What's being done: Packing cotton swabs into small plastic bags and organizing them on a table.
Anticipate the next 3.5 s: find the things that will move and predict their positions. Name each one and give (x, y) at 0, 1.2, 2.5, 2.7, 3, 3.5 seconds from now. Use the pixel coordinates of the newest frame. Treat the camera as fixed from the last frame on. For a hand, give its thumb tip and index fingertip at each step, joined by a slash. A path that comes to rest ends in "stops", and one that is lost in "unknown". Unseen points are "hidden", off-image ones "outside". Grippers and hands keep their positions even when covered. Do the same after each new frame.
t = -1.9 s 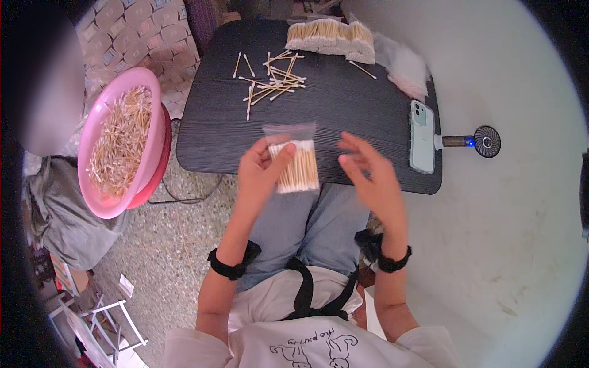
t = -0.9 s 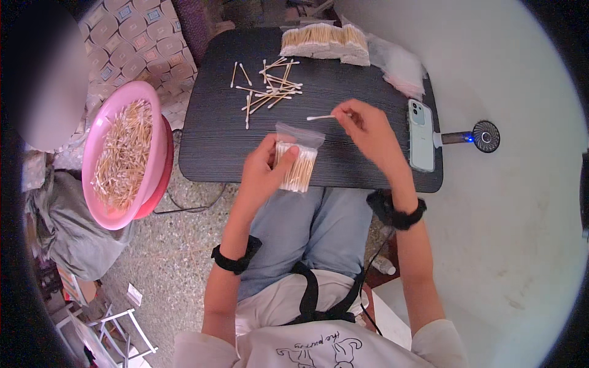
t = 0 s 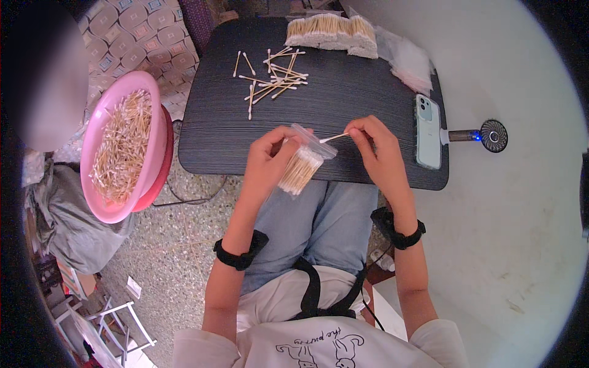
single cotton swab: (338, 136) (334, 123) (315, 136) (317, 133) hidden hidden
right hand: (353, 131)/(351, 130) (351, 121)/(349, 119) (321, 128)/(318, 124) (323, 130)/(322, 121) (318, 135)/(315, 130) (319, 140)/(319, 137)

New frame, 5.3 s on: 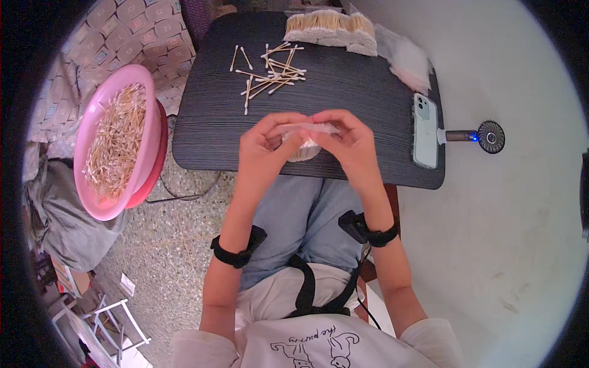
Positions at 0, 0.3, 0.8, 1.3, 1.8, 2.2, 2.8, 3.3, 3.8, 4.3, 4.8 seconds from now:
clear zip bag of cotton swabs: (305, 145) (304, 141) (311, 149) (317, 149) (313, 158) (314, 158) (319, 155) (320, 157) (317, 153) (299, 169) (259, 145)
left hand: (303, 134)/(302, 116) (307, 147)/(304, 122) (307, 160)/(304, 130) (313, 164)/(310, 139) (301, 143)/(305, 134) (294, 138)/(296, 132) (316, 143)/(315, 131) (317, 144)/(317, 134) (303, 141)/(305, 128) (296, 134)/(290, 136) (243, 110)/(244, 102)
right hand: (315, 134)/(313, 116) (315, 137)/(316, 118) (313, 156)/(317, 133) (316, 161)/(319, 142) (333, 142)/(333, 129) (339, 142)/(337, 134) (335, 143)/(337, 132) (328, 143)/(331, 136) (340, 145)/(341, 133) (314, 147)/(319, 132) (290, 93)/(291, 73)

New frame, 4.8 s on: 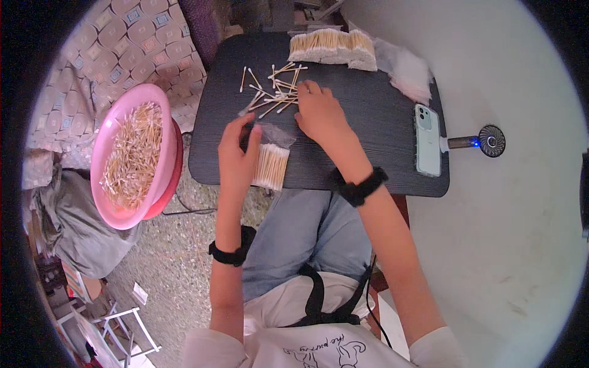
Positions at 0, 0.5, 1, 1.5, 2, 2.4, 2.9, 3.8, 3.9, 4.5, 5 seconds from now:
bunch of loose cotton swabs: (285, 98) (292, 103) (336, 137) (345, 144) (337, 137) (334, 126) (333, 136) (334, 141) (335, 141) (337, 137) (342, 135)
left hand: (255, 128)/(256, 121) (270, 160)/(276, 151) (339, 160)/(340, 130) (337, 153)/(344, 126) (328, 150)/(332, 128) (324, 146)/(326, 128) (325, 147)/(334, 125) (322, 146)/(326, 121) (322, 147)/(324, 120) (325, 150)/(326, 122) (339, 149)/(334, 127)
right hand: (298, 111)/(298, 92) (315, 104)/(313, 102) (354, 147)/(358, 142) (347, 151)/(347, 128) (344, 142)/(339, 120) (346, 135)/(341, 118) (354, 137)/(345, 121) (344, 141)/(342, 131) (344, 139)/(342, 132) (347, 130)/(346, 123) (349, 132)/(347, 122)

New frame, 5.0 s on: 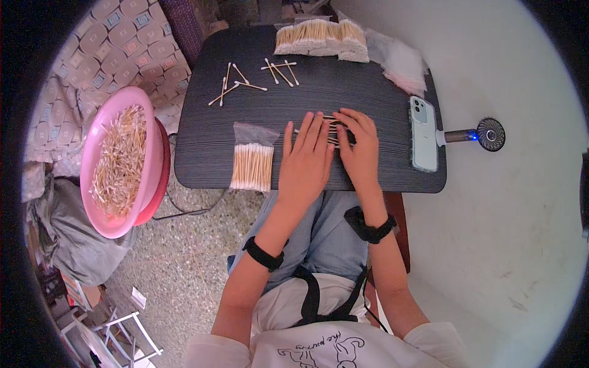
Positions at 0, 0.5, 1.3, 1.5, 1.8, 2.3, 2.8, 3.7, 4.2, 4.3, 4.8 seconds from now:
small bunch of a few cotton swabs: hidden hidden hidden hidden hidden (329, 152) (332, 152) (332, 152) (335, 159) (335, 164) (335, 172)
left hand: (329, 146)/(323, 122) (325, 150)/(329, 127) (331, 148)/(326, 123) (333, 149)/(328, 121) (317, 147)/(319, 118) (310, 171)/(314, 138) (358, 192)/(381, 208) (344, 207)/(344, 206) (319, 180)/(326, 156) (320, 182)/(327, 160) (323, 176)/(322, 169)
right hand: (339, 127)/(337, 116) (341, 127)/(339, 120) (350, 126)/(344, 118) (351, 127)/(342, 115) (352, 128)/(344, 116) (341, 157)/(340, 146) (351, 289)/(368, 290) (341, 236)/(332, 240) (345, 173)/(341, 153) (344, 172)/(343, 156) (341, 174)/(344, 166)

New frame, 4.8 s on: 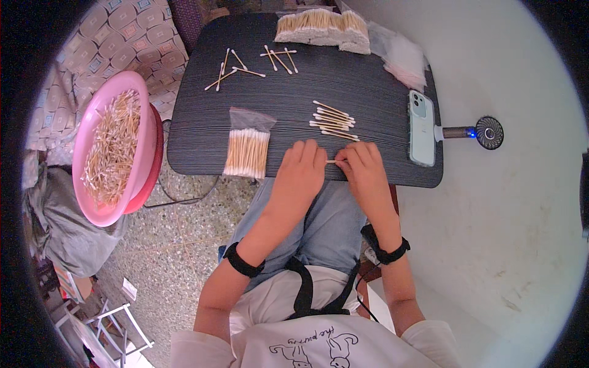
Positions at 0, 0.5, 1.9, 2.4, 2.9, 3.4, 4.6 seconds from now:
clear zip bag of cotton swabs: (248, 145) (248, 145) (262, 144) (263, 144) (263, 144) (262, 144) (262, 139)
small bunch of a few cotton swabs: (332, 162) (336, 162) (308, 167) (306, 167) (299, 164) (296, 162) (289, 154)
left hand: (319, 166)/(319, 158) (284, 161)/(266, 135) (282, 165)/(280, 163) (284, 165)/(280, 164) (283, 161)/(278, 160) (281, 163)/(273, 163) (285, 163)/(274, 145)
right hand: (337, 164)/(341, 157) (347, 170)/(347, 167) (319, 176)/(312, 183) (315, 174)/(308, 182) (310, 170)/(302, 178) (306, 170)/(302, 175) (301, 154)/(293, 170)

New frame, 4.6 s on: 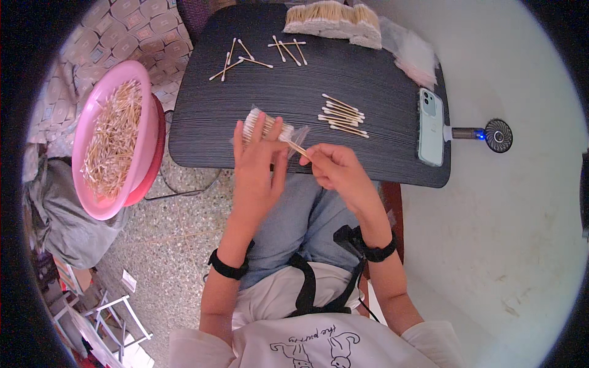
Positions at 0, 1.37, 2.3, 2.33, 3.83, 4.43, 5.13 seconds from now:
clear zip bag of cotton swabs: (270, 132) (273, 135) (281, 141) (281, 141) (282, 138) (289, 135) (311, 143)
left hand: (293, 157)/(282, 138) (288, 156)/(289, 145) (254, 147)/(268, 124) (254, 148)/(268, 124) (257, 153)/(273, 123) (270, 150)/(267, 120) (314, 148)/(313, 125)
right hand: (309, 149)/(300, 165) (305, 148)/(296, 161) (303, 139)/(301, 144) (303, 138)/(301, 144) (302, 136)/(306, 136) (310, 148)/(310, 129) (316, 144)/(318, 114)

